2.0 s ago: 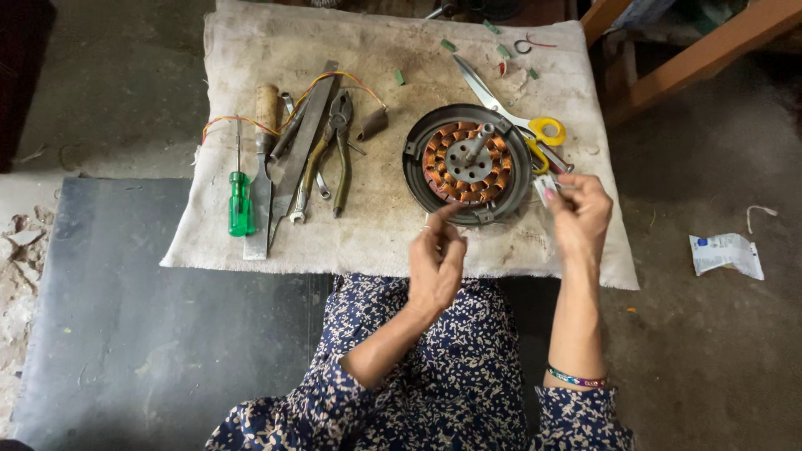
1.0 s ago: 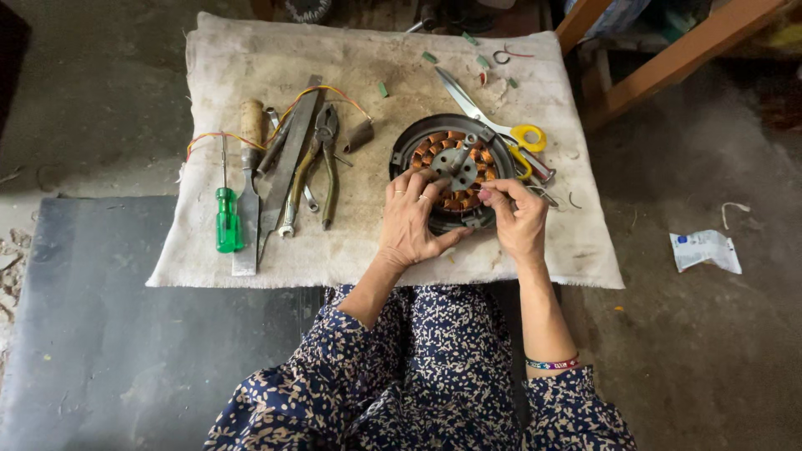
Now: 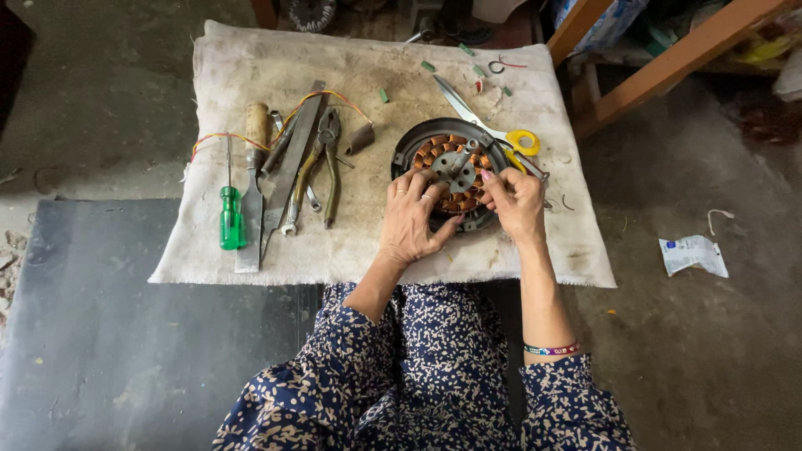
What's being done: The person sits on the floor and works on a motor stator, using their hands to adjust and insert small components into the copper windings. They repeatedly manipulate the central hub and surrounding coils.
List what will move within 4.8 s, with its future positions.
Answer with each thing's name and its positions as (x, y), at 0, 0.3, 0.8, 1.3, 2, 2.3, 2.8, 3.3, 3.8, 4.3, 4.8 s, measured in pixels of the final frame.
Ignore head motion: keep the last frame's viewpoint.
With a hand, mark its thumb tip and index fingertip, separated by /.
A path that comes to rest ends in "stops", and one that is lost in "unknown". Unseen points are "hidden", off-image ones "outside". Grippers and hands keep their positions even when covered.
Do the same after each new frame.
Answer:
small flat grey blade: hidden hidden hidden hidden (525, 214) (537, 213) (523, 198) (477, 189) (468, 191) (470, 187) (511, 172)
left hand: (459, 219)/(443, 185) (458, 217)/(443, 184) (458, 217)/(443, 183) (463, 217)/(447, 185) (465, 218)/(450, 177) (469, 216)/(456, 167) (429, 182)/(442, 171) (447, 187)/(454, 172) (443, 180)/(451, 170) (451, 194)/(455, 173) (403, 168)/(383, 150)
right hand: (486, 174)/(486, 189) (496, 169)/(491, 185) (475, 179)/(478, 177) (476, 174)/(477, 176) (526, 205)/(528, 197) (521, 217)/(538, 210) (519, 201)/(526, 200) (493, 193)/(486, 184) (487, 190)/(481, 182) (480, 183)/(482, 178) (503, 177)/(508, 178)

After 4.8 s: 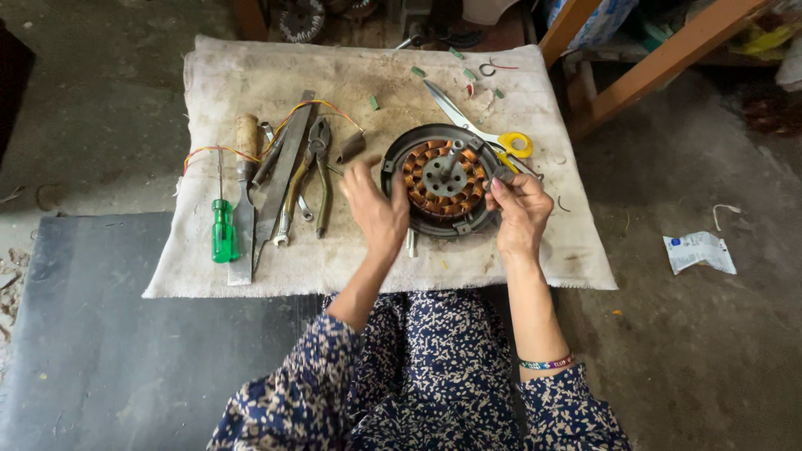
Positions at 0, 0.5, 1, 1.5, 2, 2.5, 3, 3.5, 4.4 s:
small flat grey blade: (503, 175) (493, 169) (487, 168) (482, 162) (477, 179) (478, 187) (462, 197) (448, 190) (444, 191)
left hand: (395, 176)/(375, 159) (441, 205)/(431, 177) (459, 197)/(454, 188) (444, 192)/(446, 185) (445, 183)/(434, 181) (455, 182)/(438, 188) (454, 184)/(444, 183) (447, 177)/(437, 177) (445, 174)/(435, 175)
right hand: (495, 181)/(501, 181) (490, 179)/(493, 177) (482, 175)/(487, 176) (480, 169)/(485, 169) (474, 182)/(478, 186) (474, 189)/(478, 192) (480, 199)/(476, 192) (465, 190)/(455, 184) (459, 188)/(451, 185)

